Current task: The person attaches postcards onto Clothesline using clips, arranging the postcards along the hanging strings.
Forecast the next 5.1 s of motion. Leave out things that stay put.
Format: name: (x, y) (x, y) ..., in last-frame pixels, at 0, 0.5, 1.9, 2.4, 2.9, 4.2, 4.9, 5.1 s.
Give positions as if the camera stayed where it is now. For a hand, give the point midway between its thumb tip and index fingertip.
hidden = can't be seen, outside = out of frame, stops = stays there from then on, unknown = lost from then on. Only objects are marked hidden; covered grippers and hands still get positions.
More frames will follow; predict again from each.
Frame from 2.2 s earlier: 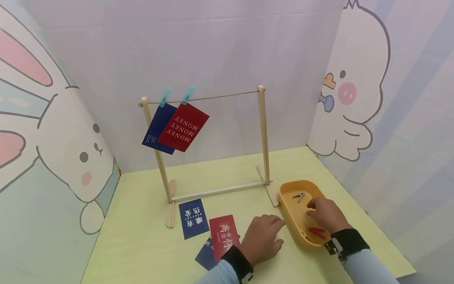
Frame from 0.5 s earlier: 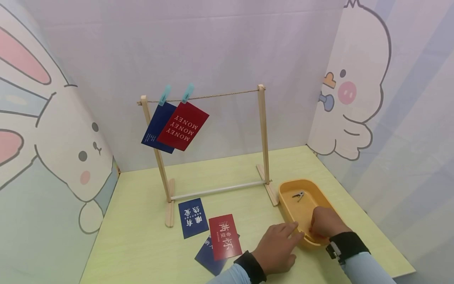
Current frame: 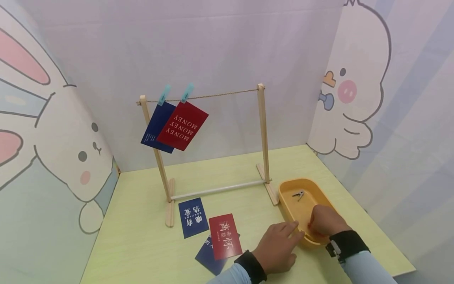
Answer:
red clothespin: (309, 226) (311, 219) hidden (311, 209) (311, 206) (305, 200) (300, 197) (298, 196)
left hand: (303, 244) (303, 244) (286, 234) (271, 227) (259, 224) (233, 226) stops
right hand: (314, 227) (315, 222) (314, 211) (314, 210) (313, 210) (304, 202) (299, 199) (297, 197)

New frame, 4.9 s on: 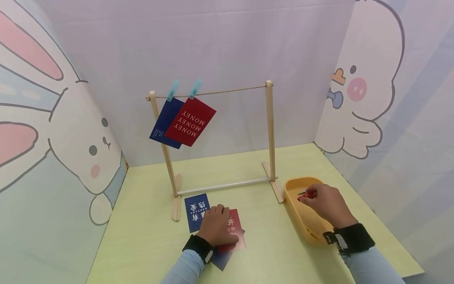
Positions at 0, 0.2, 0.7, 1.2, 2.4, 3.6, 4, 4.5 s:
red clothespin: (306, 196) (304, 195) (299, 190) (291, 182) (266, 152) (244, 124) (236, 115) (233, 108)
red postcard with Chinese characters: (231, 230) (232, 230) (231, 228) (230, 225) (228, 190) (223, 150) (222, 145) (219, 135)
left hand: (236, 223) (236, 221) (234, 218) (232, 207) (225, 180) (215, 142) (214, 135) (210, 126)
right hand: (305, 198) (303, 196) (299, 192) (291, 185) (268, 154) (246, 127) (239, 119) (237, 109)

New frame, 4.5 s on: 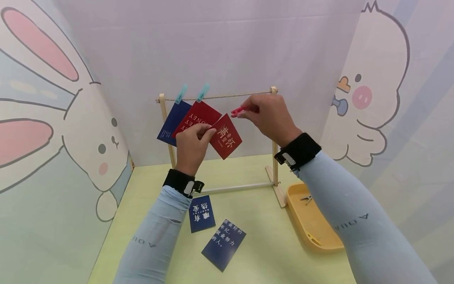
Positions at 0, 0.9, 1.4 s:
red clothespin: (238, 112) (229, 100) hidden
red postcard with Chinese characters: (225, 136) (223, 124) hidden
left hand: (216, 128) (211, 116) unknown
right hand: (242, 113) (234, 98) unknown

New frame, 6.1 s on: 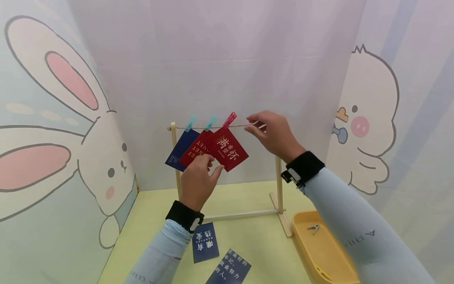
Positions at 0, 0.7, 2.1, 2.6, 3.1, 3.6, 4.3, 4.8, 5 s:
yellow clothespin: (325, 275) (325, 275) (325, 275) hidden hidden hidden (307, 238) (302, 232) (300, 230)
left hand: (221, 163) (248, 194) (299, 253) (307, 267) (309, 272) (309, 273) (298, 269) (284, 259) (279, 257)
right hand: (249, 126) (273, 171) (315, 248) (317, 258) (321, 265) (320, 261) (310, 242) (308, 238) (304, 235)

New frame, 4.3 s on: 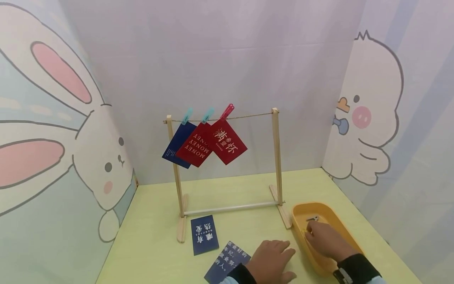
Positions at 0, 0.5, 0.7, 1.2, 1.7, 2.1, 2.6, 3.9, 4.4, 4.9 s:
yellow clothespin: (306, 232) (301, 226) (299, 224) (296, 216) (291, 211) (288, 210) (286, 209) (282, 206) stops
blue postcard with several text lines: (228, 265) (228, 265) (228, 265) (231, 265) (234, 264) (233, 263) (234, 263) (234, 259) stops
left hand: (297, 261) (283, 252) (278, 250) (259, 245) (239, 249) (232, 258) (232, 260) (233, 252) (233, 249) (231, 244)
right hand: (309, 234) (307, 230) (303, 228) (296, 218) (290, 213) (289, 212) (288, 210) (287, 208) stops

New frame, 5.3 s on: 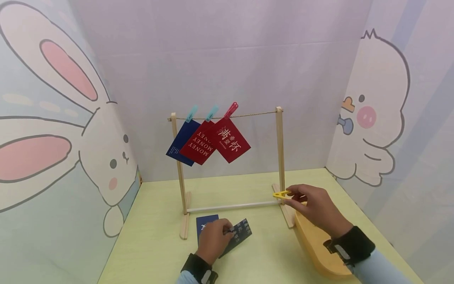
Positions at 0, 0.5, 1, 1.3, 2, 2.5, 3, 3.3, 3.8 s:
yellow clothespin: (282, 195) (280, 184) (277, 164) (275, 154) (268, 134) (262, 122) (258, 113) (255, 112) (253, 111)
blue postcard with several text lines: (236, 237) (239, 208) (242, 180) (241, 172) (245, 155) (245, 145) (245, 140) stops
left hand: (236, 231) (239, 204) (238, 177) (238, 167) (241, 150) (240, 141) (241, 136) stops
right hand: (287, 198) (285, 186) (284, 167) (281, 158) (273, 137) (270, 123) (264, 113) (262, 111) (259, 109)

